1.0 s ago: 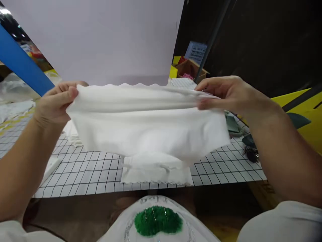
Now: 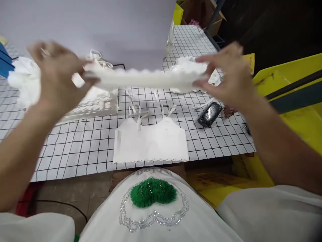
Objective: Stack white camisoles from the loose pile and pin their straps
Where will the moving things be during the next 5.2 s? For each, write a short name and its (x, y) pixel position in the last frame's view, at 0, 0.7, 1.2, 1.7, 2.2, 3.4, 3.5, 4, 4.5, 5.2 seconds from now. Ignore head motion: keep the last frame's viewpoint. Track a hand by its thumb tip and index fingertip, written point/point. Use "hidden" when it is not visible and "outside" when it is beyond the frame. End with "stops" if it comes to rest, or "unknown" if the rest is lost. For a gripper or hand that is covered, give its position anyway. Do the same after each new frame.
white scalloped camisole: (146, 79) (153, 139) (151, 144) (150, 145) (152, 144) (151, 144) (151, 144) (147, 148) (151, 150) (149, 152)
left hand: (100, 87)/(95, 69) (114, 151)/(125, 148) (112, 158)/(123, 154) (125, 137)/(127, 130) (131, 119)/(134, 118) (122, 117)/(124, 118) (124, 119)/(126, 119) (124, 118)/(133, 123) (132, 122)/(138, 122) (127, 117)/(135, 119)
right hand: (194, 81)/(195, 62) (195, 146)/(187, 147) (190, 158)/(182, 149) (171, 134)/(165, 127) (144, 114)/(144, 115) (128, 94)/(124, 94) (129, 101)/(126, 99) (131, 121)/(133, 128) (125, 137)/(132, 137) (135, 145)/(137, 142)

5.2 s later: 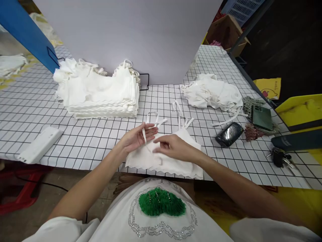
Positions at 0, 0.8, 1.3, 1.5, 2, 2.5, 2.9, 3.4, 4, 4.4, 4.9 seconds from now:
white scalloped camisole: (164, 160) (165, 158) (166, 155) (165, 154) (164, 152) (163, 155) (164, 155) (163, 155) (163, 155) (163, 156) (164, 152)
left hand: (146, 122)/(154, 125) (146, 123)/(156, 130) (156, 140)/(155, 141) (157, 136)/(155, 138) (151, 142)/(148, 138) (153, 142)/(151, 141) stops

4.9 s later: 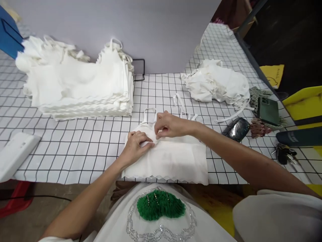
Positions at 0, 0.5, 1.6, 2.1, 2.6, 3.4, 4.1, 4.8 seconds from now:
white scalloped camisole: (166, 157) (166, 157) (164, 155) (168, 157) (166, 155) (172, 159) (171, 164) (174, 161)
left hand: (153, 143)/(152, 145) (145, 140)/(143, 138) (177, 127)/(175, 124) (195, 106)/(191, 107) (191, 123)/(186, 124) (210, 144)/(208, 153) (206, 155)/(209, 158) (202, 170)/(193, 166)
right hand: (154, 136)/(159, 137) (143, 103)/(144, 105) (184, 101)/(185, 103) (201, 103)/(193, 101) (189, 118)/(184, 120) (227, 149)/(218, 152) (202, 157)/(203, 160) (205, 154)/(202, 146)

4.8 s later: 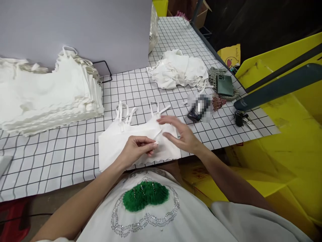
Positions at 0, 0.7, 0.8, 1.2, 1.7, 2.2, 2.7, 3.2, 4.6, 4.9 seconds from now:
left hand: (160, 145)/(157, 145) (153, 133)/(150, 133) (153, 133)/(152, 133) (154, 133)/(154, 135) (155, 134)/(154, 136) (155, 134)/(154, 136) (154, 133)/(152, 135) (154, 135)/(153, 136) (150, 150)/(149, 133) (130, 144)/(134, 132)
right hand: (164, 132)/(160, 126) (160, 126)/(159, 129) (159, 125)/(158, 129) (156, 127)/(158, 132) (155, 127)/(159, 133) (155, 127)/(159, 134) (153, 128)/(156, 133) (153, 127)/(156, 128) (180, 96)/(177, 94) (191, 58)/(189, 58)

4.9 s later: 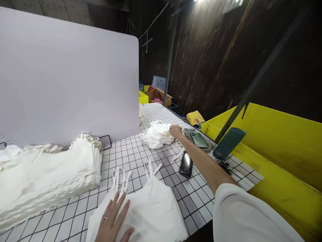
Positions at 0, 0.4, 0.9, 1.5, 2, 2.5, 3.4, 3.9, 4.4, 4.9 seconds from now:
white scalloped camisole: (169, 132) (169, 111) (130, 170) (118, 171) (127, 191) (118, 176) (126, 147) (126, 142) (68, 186) outside
left hand: (126, 221)/(131, 200) (125, 156)/(126, 145) (102, 131)/(92, 141) (90, 173)/(95, 167) (102, 161)/(116, 157) (106, 152)/(110, 160) (100, 149)/(85, 158) (45, 132)/(56, 136) unknown
right hand: (168, 128)/(167, 128) (154, 86)/(159, 89) (149, 133)/(143, 128) (137, 131)/(140, 131) (130, 128)/(135, 128) (118, 147)/(117, 145) (153, 117)/(155, 115) (159, 108)/(160, 107) (189, 91)/(186, 97) (99, 158)/(112, 154)

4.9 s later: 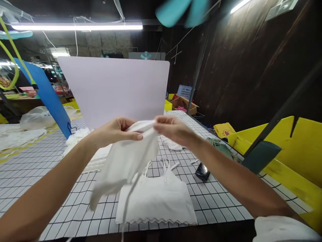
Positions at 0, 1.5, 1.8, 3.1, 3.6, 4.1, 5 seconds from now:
white scalloped camisole: (128, 158) (156, 138) (140, 151) (149, 108) (148, 159) (155, 181) (155, 197)
left hand: (145, 138)/(138, 138) (113, 126)/(109, 126) (149, 131)/(145, 135) unknown
right hand: (152, 127)/(154, 130) (195, 131)/(190, 128) (153, 146)/(144, 135) (178, 101)/(180, 99) (173, 153)/(174, 153) (189, 181)/(184, 185) (187, 215)/(182, 190)

